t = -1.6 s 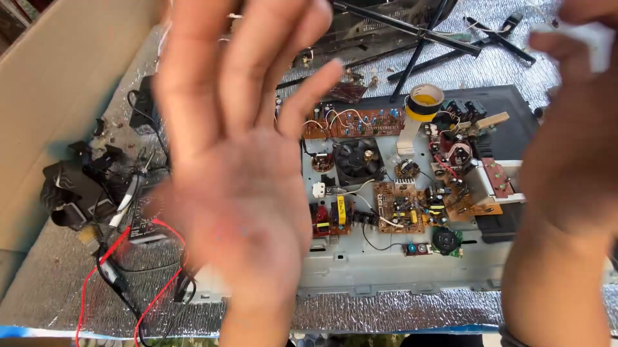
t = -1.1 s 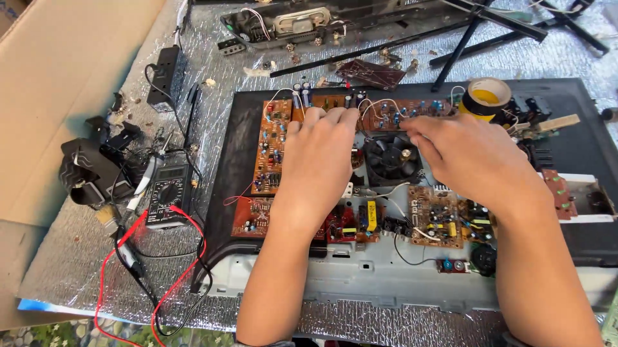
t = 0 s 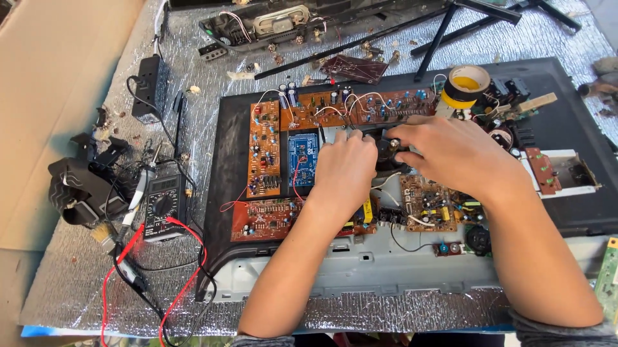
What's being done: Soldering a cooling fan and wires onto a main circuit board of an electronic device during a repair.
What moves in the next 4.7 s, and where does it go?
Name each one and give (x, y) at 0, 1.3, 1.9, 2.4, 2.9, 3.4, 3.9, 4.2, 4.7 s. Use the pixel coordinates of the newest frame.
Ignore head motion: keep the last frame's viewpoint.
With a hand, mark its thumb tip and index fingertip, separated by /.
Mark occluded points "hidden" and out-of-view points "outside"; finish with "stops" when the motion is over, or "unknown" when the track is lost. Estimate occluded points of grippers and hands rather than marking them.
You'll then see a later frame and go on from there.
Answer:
left hand: (369, 172)/(364, 153) (367, 172)/(355, 104) (369, 174)/(355, 101) (369, 176)/(353, 101) (368, 177)/(354, 101) (368, 175)/(353, 103) (359, 163)/(354, 103) (362, 169)/(355, 106) (364, 172)/(362, 113)
right hand: (401, 158)/(391, 138) (396, 143)/(400, 144) (381, 162)/(387, 161) (390, 166)/(396, 172) (404, 153)/(406, 151) (399, 147)/(395, 141) (400, 166)/(390, 157) (403, 152)/(401, 146) (395, 154)/(401, 148)

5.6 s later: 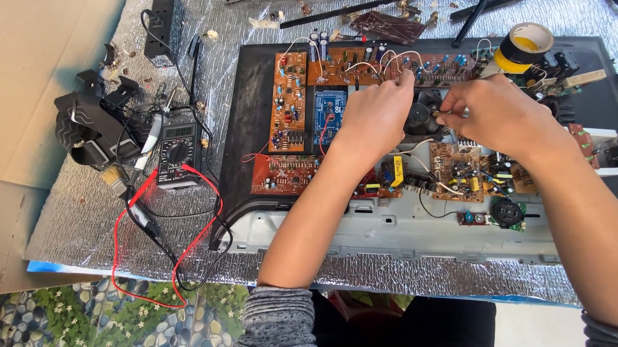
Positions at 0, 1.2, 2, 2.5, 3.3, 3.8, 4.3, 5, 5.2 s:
small brass metal cap: (436, 114) (427, 88) (523, 134) (493, 96) hidden hidden hidden hidden hidden
left hand: (391, 122)/(406, 74) (387, 116)/(402, 87) (455, 100)/(458, 90) (400, 96)/(419, 103) (395, 126)/(406, 121) (395, 129)/(407, 118) (406, 120)/(430, 92) (371, 112)/(398, 98) (371, 109)/(395, 101)
right hand: (443, 121)/(448, 118) (437, 92)/(435, 84) (533, 122)/(504, 119) (497, 103)/(502, 90) (460, 108)/(438, 98) (461, 110)/(436, 100) (454, 125)/(428, 121) stops

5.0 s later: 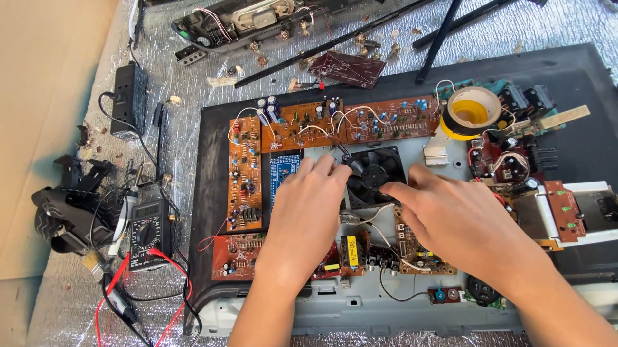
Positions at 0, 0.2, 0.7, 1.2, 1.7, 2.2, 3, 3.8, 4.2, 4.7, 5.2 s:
black square cooling fan: (374, 176) (374, 176) (374, 176) (374, 176) (374, 176) (374, 176) (374, 176) (377, 183) (379, 188) (378, 190) (372, 187)
left hand: (315, 197)/(343, 178) (313, 196)/(339, 184) (340, 193)/(349, 190) (338, 193)/(336, 188) (341, 174)/(331, 188) (339, 178)/(331, 190) (333, 172)/(328, 187) (343, 186)/(336, 190) (354, 194)/(365, 165) (367, 225)/(381, 139) (362, 223)/(381, 120)
right hand: (405, 205)/(388, 191) (402, 206)/(386, 192) (398, 210)/(378, 194) (398, 213)/(377, 197) (407, 216)/(383, 207) (407, 218)/(384, 210) (411, 219)/(391, 213) (407, 219)/(387, 212) (409, 219)/(390, 210) (406, 190)/(390, 162) (382, 235)/(369, 159)

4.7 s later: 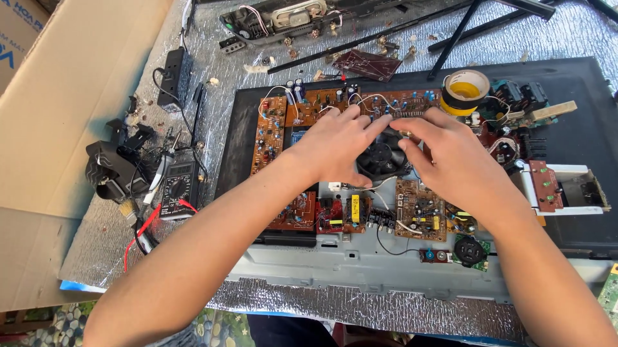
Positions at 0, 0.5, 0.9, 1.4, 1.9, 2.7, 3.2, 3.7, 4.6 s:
black square cooling fan: (381, 156) (377, 150) (380, 150) (385, 151) (383, 147) (375, 143) (375, 144) (372, 146) (363, 152)
left hand: (370, 187)/(388, 113) (365, 182)/(388, 90) (366, 175)/(383, 70) (372, 172)/(397, 64) (376, 171)/(409, 59) (341, 136)/(346, 147) (342, 148)/(343, 157) (342, 151)/(341, 154) (341, 154)/(340, 157)
right hand: (403, 145)/(392, 123) (380, 183)/(375, 117) (374, 196)/(371, 113) (367, 187)/(366, 118) (377, 175)/(376, 139) (377, 175)/(376, 123) (380, 174)/(378, 124) (378, 174)/(372, 128) (369, 172)/(367, 123)

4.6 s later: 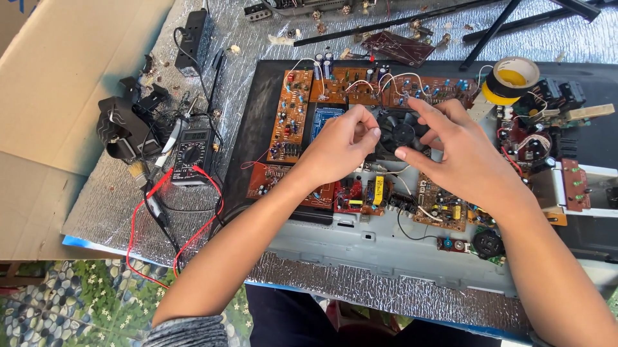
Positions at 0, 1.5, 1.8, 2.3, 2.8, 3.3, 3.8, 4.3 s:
black square cooling fan: (399, 134) (420, 139) stops
small brass metal cap: hidden (518, 89) (513, 95) (485, 104) (438, 136) (458, 126) (478, 115) hidden
left hand: (377, 133)/(374, 136) (460, 64)/(441, 19) (498, 82)/(528, 63) (480, 108)/(478, 93) (396, 158)/(400, 117) (423, 139)/(413, 121) (477, 128)/(464, 111) (455, 172)/(432, 172)
right hand: (404, 155)/(408, 103) (519, 103)/(535, 84) (522, 100)/(518, 85) (494, 106)/(493, 93) (446, 134)/(451, 136) (469, 122)/(472, 127) (491, 124)/(487, 114) (503, 120)/(508, 134)

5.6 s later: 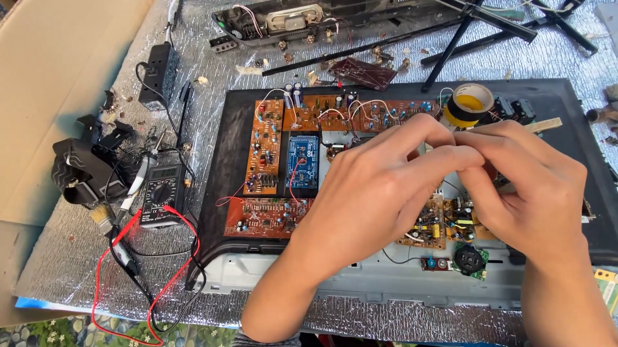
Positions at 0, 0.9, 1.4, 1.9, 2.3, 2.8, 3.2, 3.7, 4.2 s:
white-handled soldering iron: (140, 175) (140, 175) (140, 175) (140, 175) (140, 175) (140, 167) (140, 160) (140, 151) (322, 191)
left hand: (442, 164)/(477, 155) (369, 159)/(382, 168) (391, 143)/(401, 146) (399, 159)/(402, 153) (405, 123)/(383, 139) (161, 101)/(131, 60) (155, 173)/(151, 169) (147, 165)/(137, 159) (286, 197)/(295, 190)
right hand: (466, 147)/(453, 143) (440, 160)/(431, 152) (478, 163)/(463, 152) (515, 157)/(496, 151) (517, 159)/(499, 153) (498, 149)/(482, 141) (482, 149)/(468, 145) (489, 149)/(475, 146) (422, 205)/(430, 166)

